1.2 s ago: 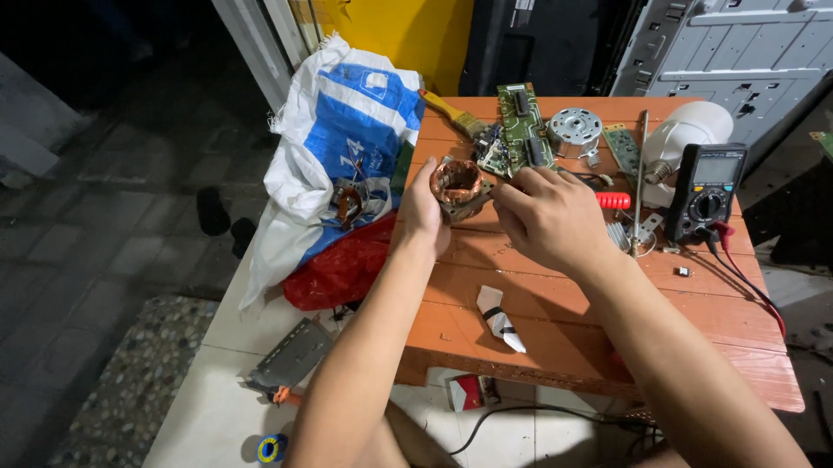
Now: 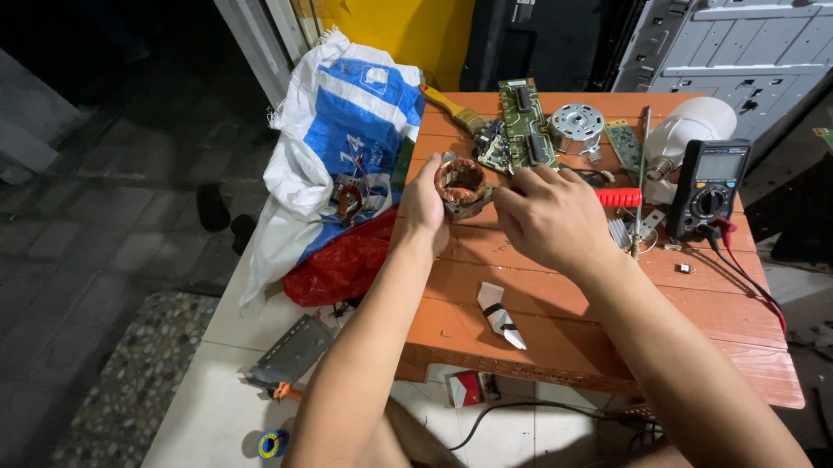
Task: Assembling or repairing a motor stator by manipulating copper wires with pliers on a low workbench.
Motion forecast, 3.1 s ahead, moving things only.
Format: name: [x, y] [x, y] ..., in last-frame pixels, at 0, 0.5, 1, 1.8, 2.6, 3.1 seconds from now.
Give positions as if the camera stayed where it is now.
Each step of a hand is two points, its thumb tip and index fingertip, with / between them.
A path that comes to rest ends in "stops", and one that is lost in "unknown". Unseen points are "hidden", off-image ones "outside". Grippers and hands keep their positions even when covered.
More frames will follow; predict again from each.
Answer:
red-handled screwdriver: [608, 198] [611, 202] [615, 209] [525, 193] [572, 208] [603, 219]
left hand: [441, 151]/[459, 163] [421, 152]/[443, 162] [426, 149]/[448, 158] [433, 142]/[464, 147] [417, 147]/[447, 142] [437, 158]/[452, 145]
right hand: [501, 201]/[511, 203] [505, 191]/[511, 194] [511, 184]/[515, 188] [494, 197]/[512, 202] [528, 168]/[544, 166] [499, 198]/[503, 189]

